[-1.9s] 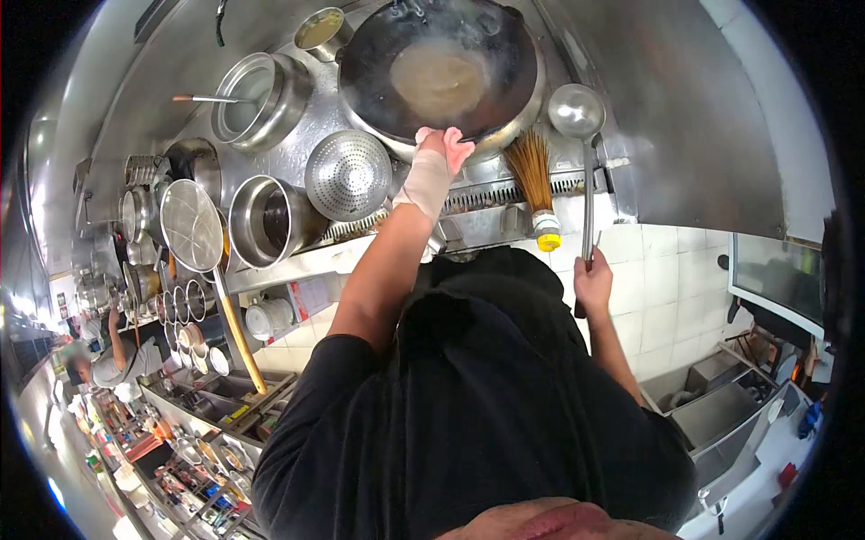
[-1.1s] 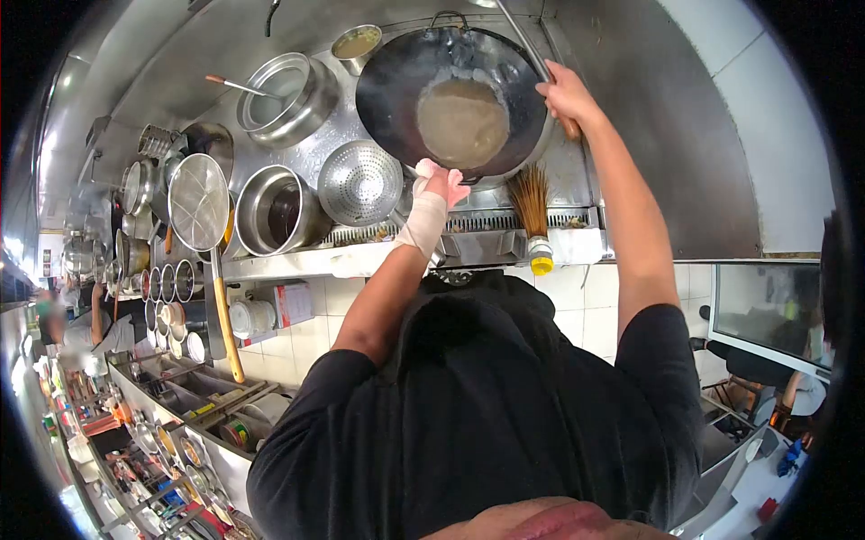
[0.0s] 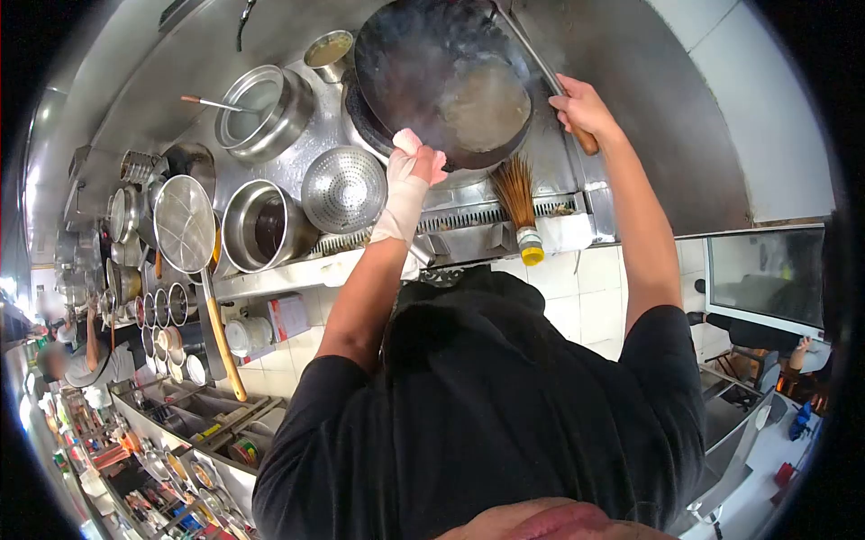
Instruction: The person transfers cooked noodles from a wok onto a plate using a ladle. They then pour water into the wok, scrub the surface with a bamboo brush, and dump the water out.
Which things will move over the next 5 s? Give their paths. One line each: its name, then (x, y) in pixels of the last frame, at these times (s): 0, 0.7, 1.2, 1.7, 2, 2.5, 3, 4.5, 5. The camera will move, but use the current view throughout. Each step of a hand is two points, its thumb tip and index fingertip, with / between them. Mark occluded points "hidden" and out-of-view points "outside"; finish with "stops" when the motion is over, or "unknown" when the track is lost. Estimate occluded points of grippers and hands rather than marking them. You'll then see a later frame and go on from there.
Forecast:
black wok: (443, 81) (495, 78) (456, 90) (427, 98) (424, 94) stops
steel ladle with wooden grip: (530, 51) (585, 89) (548, 70) (515, 79) (409, 95) (250, 109) (274, 31) (323, 112) (324, 146)
pink cloth: (423, 154) (445, 124) (418, 150) (423, 161) (421, 164) (348, 324) (391, 385) (353, 319) (348, 297)
left hand: (426, 147)/(426, 146) (465, 132)/(435, 123) (421, 141)/(421, 148) (426, 152)/(412, 155) (417, 148)/(414, 157) (339, 316)/(349, 322) (384, 374)/(388, 377) (346, 312)/(351, 312) (348, 290)/(354, 293)
right hand: (551, 98)/(548, 78) (582, 139)/(578, 130) (555, 129)/(553, 113) (519, 154)/(520, 137) (446, 157)/(439, 137) (272, 122)/(277, 120) (310, 48)/(310, 46) (366, 158)/(379, 129) (384, 204)/(387, 172)

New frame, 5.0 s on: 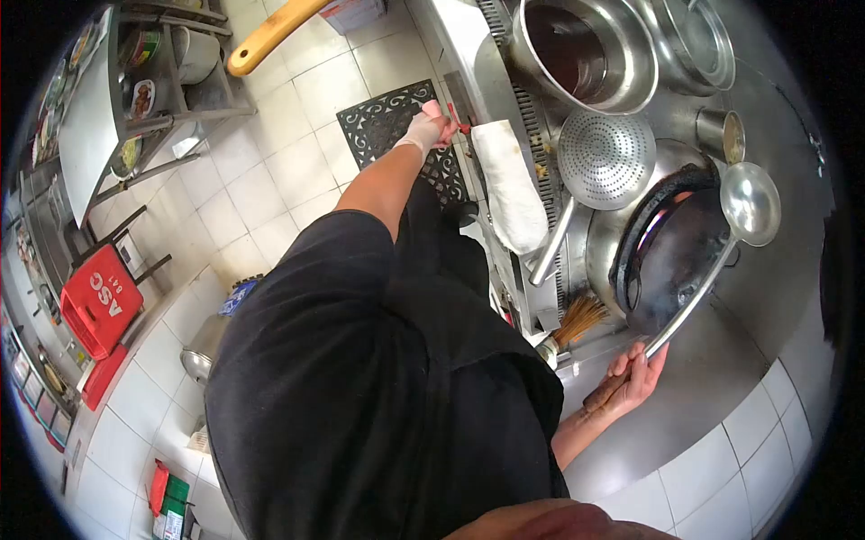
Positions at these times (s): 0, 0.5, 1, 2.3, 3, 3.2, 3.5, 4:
steel ladle with wooden grip: (710, 277) (711, 275) (744, 286) (792, 253) (787, 260) (781, 191) (742, 99) (764, 159)
pink cloth: (439, 123) (452, 111) (426, 139) (346, 197) (343, 187) (340, 194) (327, 210) (313, 241)
left hand: (449, 122)/(447, 132) (458, 90)/(463, 104) (434, 126)/(432, 140) (353, 183)/(348, 187) (352, 175)/(348, 176) (348, 180)/(344, 185) (332, 196)/(330, 200) (318, 223)/(315, 227)
right hand: (642, 353)/(662, 335) (636, 355)/(661, 342) (673, 352)/(694, 339) (756, 266)/(757, 260) (764, 263)/(763, 262) (751, 214)/(749, 212) (712, 103)/(709, 105) (775, 184)/(769, 178)

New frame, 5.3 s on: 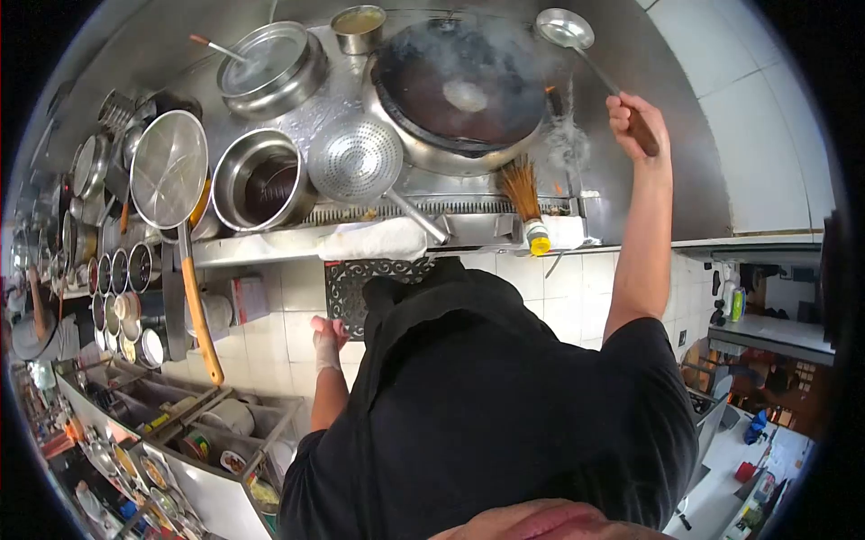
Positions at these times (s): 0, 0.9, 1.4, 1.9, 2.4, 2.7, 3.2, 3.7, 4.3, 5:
steel ladle with wooden grip: (595, 67) (288, 57) (249, 77) (285, 39) (436, 95) (524, 89) (578, 151) (576, 108) stops
bamboo wok brush: (526, 202) (526, 202) (526, 202) (526, 202) (526, 202) (526, 202) (526, 202) (534, 189) (500, 121) (465, 54)
pink cloth: (331, 329) (347, 383) (379, 419) (345, 392) (341, 365) (330, 339) (343, 339) (352, 317) (356, 327) (371, 378)
left hand: (329, 316)/(331, 322) (339, 373)/(337, 378) (373, 414)/(379, 414) (341, 388)/(347, 387) (339, 354)/(341, 357) (328, 326)/(328, 330) (346, 327)/(345, 331) (351, 304)/(351, 310) (353, 315)/(347, 317) (369, 370)/(366, 374)
right hand: (621, 96)/(621, 103) (324, 72)/(328, 72) (267, 58)/(271, 56) (337, 11)/(338, 14) (515, 106)/(515, 100) (569, 164)/(578, 139) (560, 228)/(570, 211) (533, 225)/(548, 202) (516, 121)/(517, 113) (463, 65)/(473, 59)

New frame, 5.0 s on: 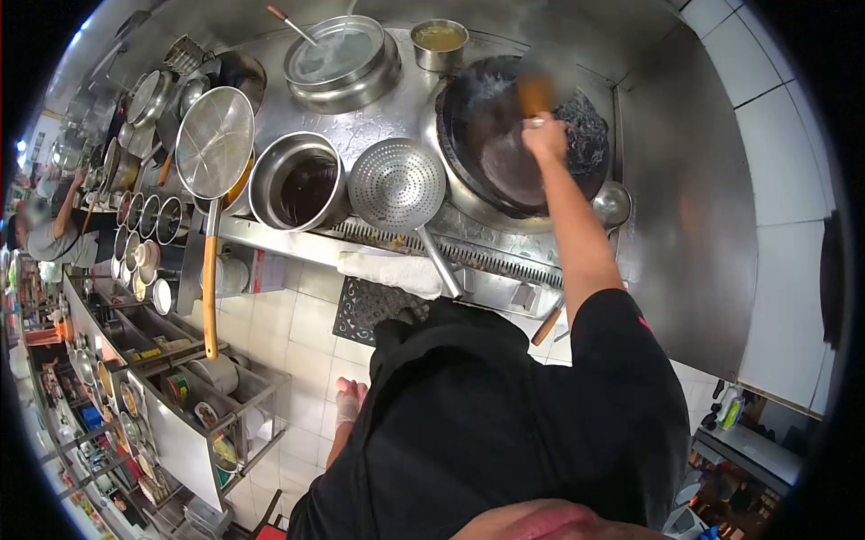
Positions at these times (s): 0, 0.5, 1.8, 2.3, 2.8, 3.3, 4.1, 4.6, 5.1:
bamboo wok brush: (537, 108) (510, 109) (540, 152) (515, 96) (485, 126) (512, 145) (602, 177) (610, 190) (593, 257)
pink cloth: (354, 390) (344, 374) (341, 370) (345, 380) (344, 370) (351, 358) (353, 325) (399, 278) (488, 225)
left hand: (355, 382)/(351, 385) (343, 363)/(337, 366) (339, 359)/(333, 367) (343, 368)/(337, 371) (342, 358)/(340, 363) (351, 350)/(344, 356) (344, 308)/(345, 328) (390, 264)/(397, 272) (487, 205)/(488, 211)
right hand: (530, 122)/(542, 117) (507, 129)/(518, 121) (547, 149)/(553, 145) (513, 106)/(524, 108) (498, 129)/(502, 125) (521, 149)/(524, 144) (618, 198)/(619, 185) (635, 208)/(638, 193) (606, 287)/(608, 281)

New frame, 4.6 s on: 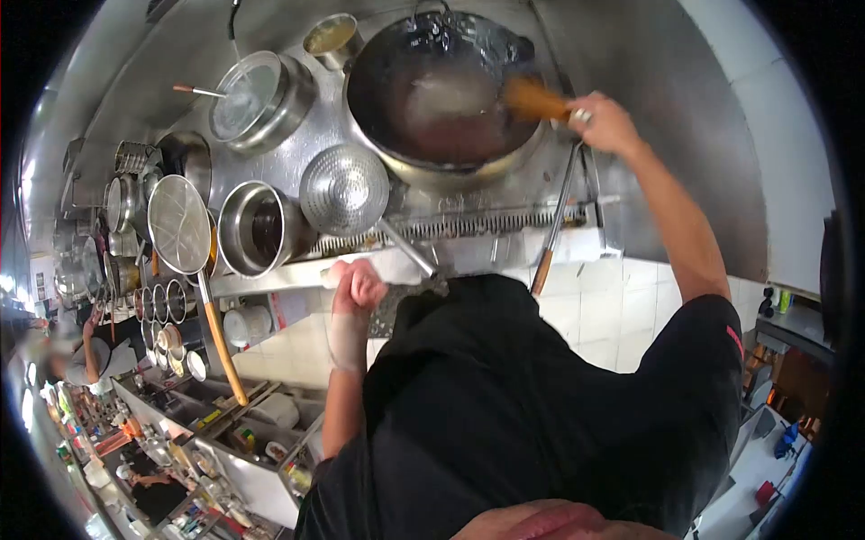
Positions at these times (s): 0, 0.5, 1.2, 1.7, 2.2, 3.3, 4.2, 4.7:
black wok: (445, 89) (445, 89) (445, 89) (445, 89) (445, 89) (444, 92) (453, 99) (500, 102)
bamboo wok brush: (549, 105) (563, 183) (565, 202) (554, 175) (570, 199) (576, 218) (577, 89) (596, 113)
pink cloth: (361, 281) (428, 197) (445, 179) (452, 176) (449, 179) (446, 178) (423, 194) (435, 178)
left hand: (349, 271)/(357, 276) (420, 178)/(421, 184) (436, 151)/(433, 167) (446, 151)/(442, 164) (434, 158)/(442, 164) (446, 163)/(436, 159) (436, 190)/(432, 192) (450, 188)/(418, 171)
right hand: (575, 114)/(574, 97) (579, 213)/(582, 205) (584, 246)/(588, 230) (572, 218)/(575, 203) (585, 237)/(587, 223) (591, 255)/(594, 240) (587, 90)/(591, 95) (601, 121)/(601, 124)

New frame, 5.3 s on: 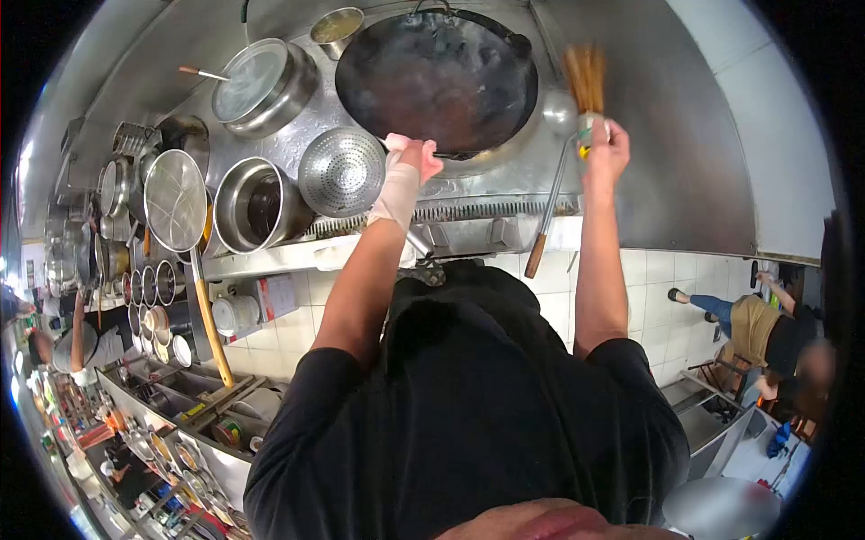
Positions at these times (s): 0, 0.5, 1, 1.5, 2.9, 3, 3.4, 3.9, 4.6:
steel ladle with wooden grip: (557, 182) (557, 182) (557, 182) (557, 182) (344, 36) (293, 21) (257, 34) (303, 126) (261, 147)
bamboo wok brush: (587, 97) (512, 28) (551, 45) (567, 119) (440, 286) stops
pink cloth: (419, 155) (430, 147) (399, 181) (351, 261) (341, 359) (344, 364) (361, 385) (346, 361) (364, 380)
left hand: (424, 143)/(410, 141) (429, 135)/(420, 134) (384, 166)/(395, 164) (347, 247)/(358, 260) (338, 351)/(345, 354) (339, 356)/(347, 358) (355, 376)/(361, 378) (343, 350)/(348, 352) (359, 371)/(365, 372)
right hand: (597, 118)/(602, 120) (504, 51)/(521, 44) (546, 77)/(555, 68) (566, 150)/(579, 147) (395, 99)/(391, 94) (344, 64)/(345, 65) (300, 50)/(301, 54) (349, 169)/(351, 170) (320, 177)/(324, 175)

